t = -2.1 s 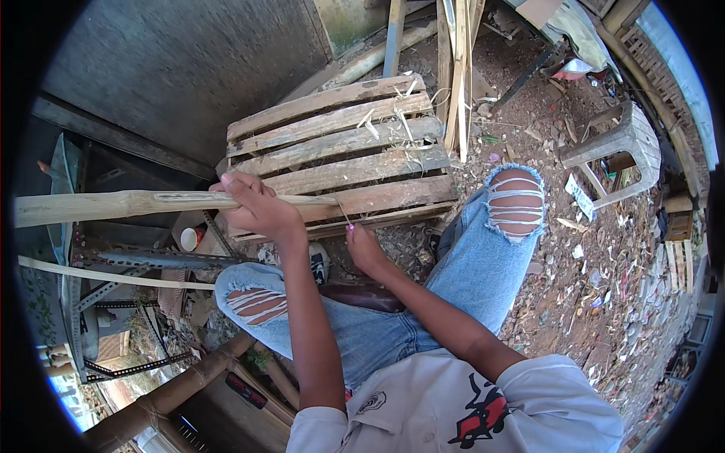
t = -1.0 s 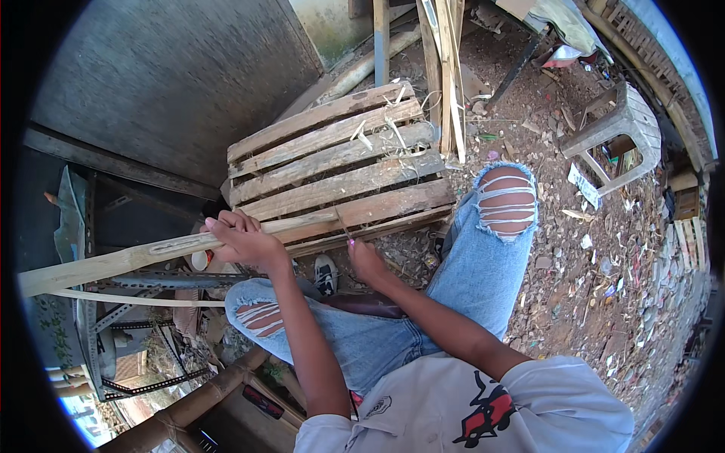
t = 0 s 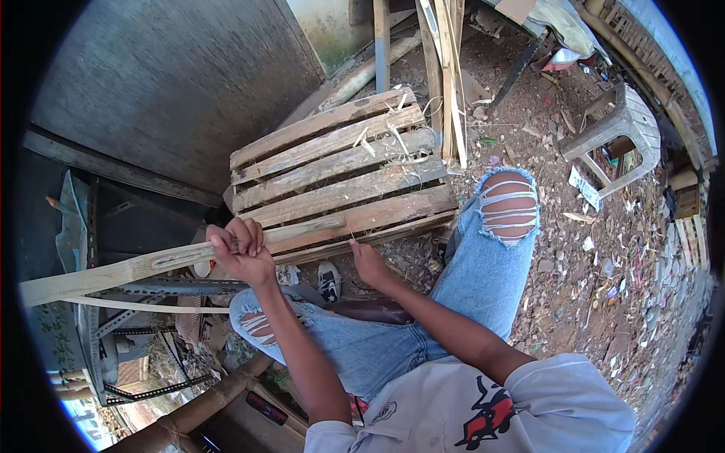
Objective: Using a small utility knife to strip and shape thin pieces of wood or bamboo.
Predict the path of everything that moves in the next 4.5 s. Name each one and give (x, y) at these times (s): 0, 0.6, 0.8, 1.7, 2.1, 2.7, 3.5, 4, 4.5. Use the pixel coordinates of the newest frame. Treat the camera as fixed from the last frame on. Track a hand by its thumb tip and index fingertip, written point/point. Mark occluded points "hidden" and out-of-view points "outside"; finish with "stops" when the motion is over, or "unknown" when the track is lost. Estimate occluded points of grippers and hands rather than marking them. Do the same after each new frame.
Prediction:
long bamboo strip: (159, 262) (160, 274) (164, 268) (168, 251) (169, 243) (166, 248) (161, 283) (170, 294) (178, 286)
pink-handled knife: (352, 237) (346, 235) (356, 233) (340, 230) (345, 234) (333, 235) (319, 248) (331, 247) (342, 237)
left hand: (207, 237)/(229, 248) (217, 247)/(236, 255) (228, 245)/(245, 255) (252, 229)/(258, 242) (245, 224)/(253, 239) (209, 230)/(225, 244) (190, 258)/(209, 268) (199, 262)/(220, 271) (208, 251)/(228, 262)
right hand: (349, 241)/(355, 254) (352, 240)/(359, 255) (355, 236)/(361, 253) (349, 237)/(355, 255) (346, 238)/(351, 254) (340, 241)/(344, 255) (324, 251)/(331, 263) (328, 253)/(337, 265) (340, 243)/(346, 259)

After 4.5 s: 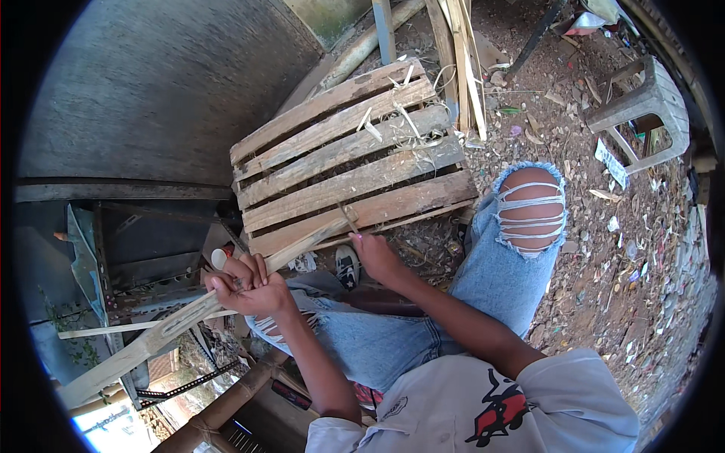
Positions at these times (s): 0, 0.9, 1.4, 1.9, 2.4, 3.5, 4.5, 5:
long bamboo strip: (187, 317) (181, 299) (171, 303) (150, 316) (162, 314) (146, 269) (129, 186) (77, 183)
pink-handled knife: (355, 230) (316, 247) (352, 237) (307, 262) (312, 258) (360, 231) (325, 207) (347, 167)
left hand: (210, 278)/(232, 284) (211, 260)/(235, 272) (213, 256)/(236, 268) (206, 266)/(228, 273) (204, 268)/(229, 278) (238, 223)/(254, 239) (223, 221)/(219, 215) (66, 252)/(51, 229)
right hand: (353, 238)/(360, 252) (329, 249)/(334, 260) (344, 244)/(350, 258) (310, 266)/(322, 280) (312, 260)/(322, 270) (354, 235)/(362, 249) (317, 231)/(326, 213) (332, 192)/(344, 179)

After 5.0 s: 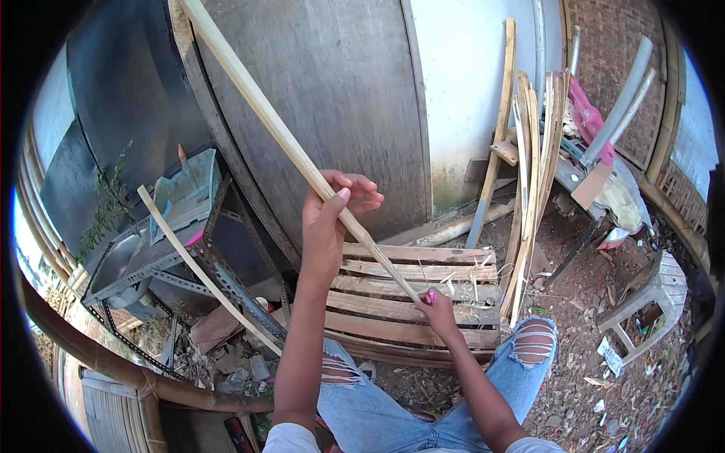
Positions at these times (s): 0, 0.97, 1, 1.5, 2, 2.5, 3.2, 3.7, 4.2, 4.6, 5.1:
long bamboo strip: (304, 164) (361, 374) (361, 376) (360, 371) (386, 362) (409, 358) (413, 362) (407, 364) (410, 367) (410, 361) (410, 360)
pink-handled knife: (431, 296) (448, 281) (449, 283) (450, 288) (421, 327) (412, 382) (438, 346) (417, 357) (419, 362) (422, 346) (420, 346)
left hand: (347, 195)/(347, 177) (349, 403)/(352, 395) (353, 407)/(356, 399) (313, 414)/(300, 407) (382, 422)/(378, 425) (407, 395)/(405, 395) (408, 405)/(401, 404) (402, 411)/(396, 413) stops
right hand: (414, 305)/(424, 302) (452, 295)/(453, 287) (452, 296)/(452, 288) (451, 298)/(454, 288) (417, 337)/(427, 335) (419, 385)/(425, 387) (438, 359)/(445, 361) (431, 351)/(439, 354) (430, 363)/(436, 366) (429, 352)/(435, 354) (429, 348)/(435, 350)

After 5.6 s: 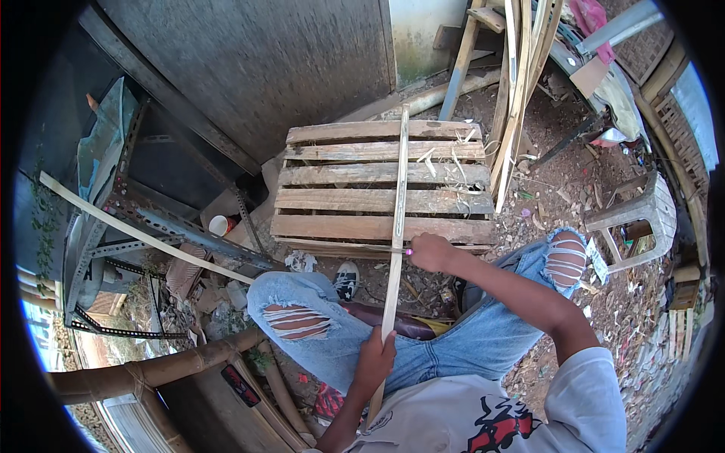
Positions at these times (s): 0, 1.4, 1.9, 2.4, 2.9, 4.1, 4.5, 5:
long bamboo strip: (394, 272) (396, 245) (396, 252) (398, 240) (395, 244) (403, 236) stops
pink-handled knife: (404, 251) (401, 259) (407, 239) (427, 199) (416, 227) (409, 250) stops
left hand: (395, 333)/(391, 340) (400, 282)/(394, 288) (398, 282)/(394, 290) (395, 278)/(396, 291) (396, 259)/(397, 267) (409, 269)/(407, 269) (402, 264)/(400, 269) (401, 267)/(399, 273)
right hand: (418, 249)/(424, 249) (415, 255)/(422, 256) (416, 244)/(422, 242) (433, 205)/(440, 206) (418, 230)/(431, 232) (414, 262)/(420, 258) (416, 251)/(425, 251) (416, 247)/(426, 248)

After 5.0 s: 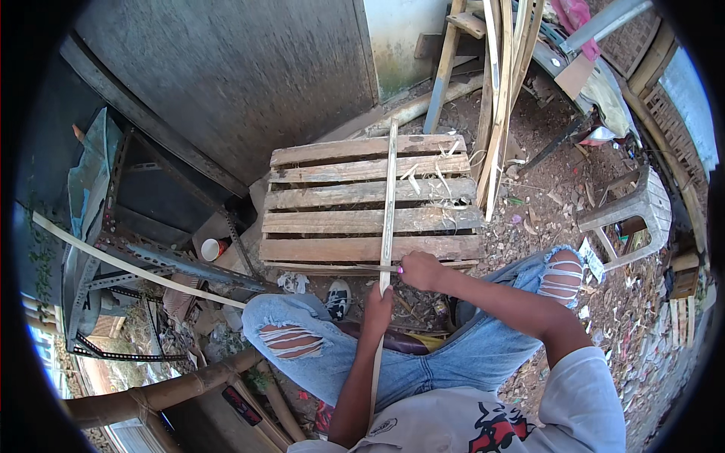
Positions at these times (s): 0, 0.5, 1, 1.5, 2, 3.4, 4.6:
long bamboo strip: (386, 256) (387, 263) (389, 265) (386, 262) (394, 269) (393, 275) (399, 245)
pink-handled knife: (397, 270) (409, 238) (411, 238) (418, 221) (403, 261) (396, 281) (418, 213)
left hand: (389, 286)/(388, 292) (390, 292)/(383, 294) (390, 294)/(383, 296) (390, 285)/(388, 294) (388, 279)/(397, 299) (386, 307)/(395, 325) (411, 269)/(394, 254)
right hand: (404, 265)/(414, 265) (412, 250)/(421, 250) (414, 250)/(422, 249) (423, 230)/(429, 229) (410, 261)/(417, 258) (409, 282)/(417, 279) (414, 230)/(413, 228)

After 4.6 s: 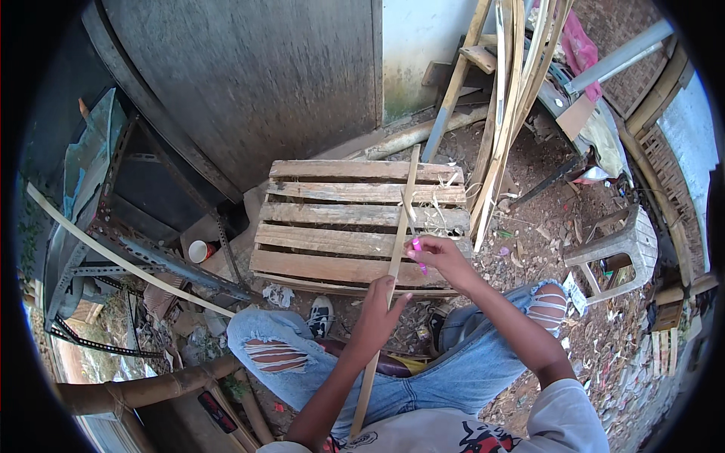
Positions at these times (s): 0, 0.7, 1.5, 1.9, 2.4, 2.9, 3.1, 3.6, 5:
pink-handled knife: (415, 240) (366, 241) (366, 244) (368, 246) (371, 246) (375, 246) (375, 247) (377, 248) (412, 254)
left hand: (403, 294)/(387, 278) (376, 258)/(382, 257) (376, 262)/(381, 260) (378, 265)/(383, 261) (380, 265)/(386, 263) (383, 267)/(387, 264) (383, 267)/(388, 265) (386, 268)/(393, 265) (384, 262)/(382, 251)
right hand: (410, 256)/(408, 254) (453, 254)/(451, 260) (433, 249)/(421, 238) (426, 235)/(419, 226) (432, 245)/(419, 233) (437, 251)/(432, 226) (445, 241)/(448, 229) (422, 239)/(420, 242) (418, 251)/(407, 263)

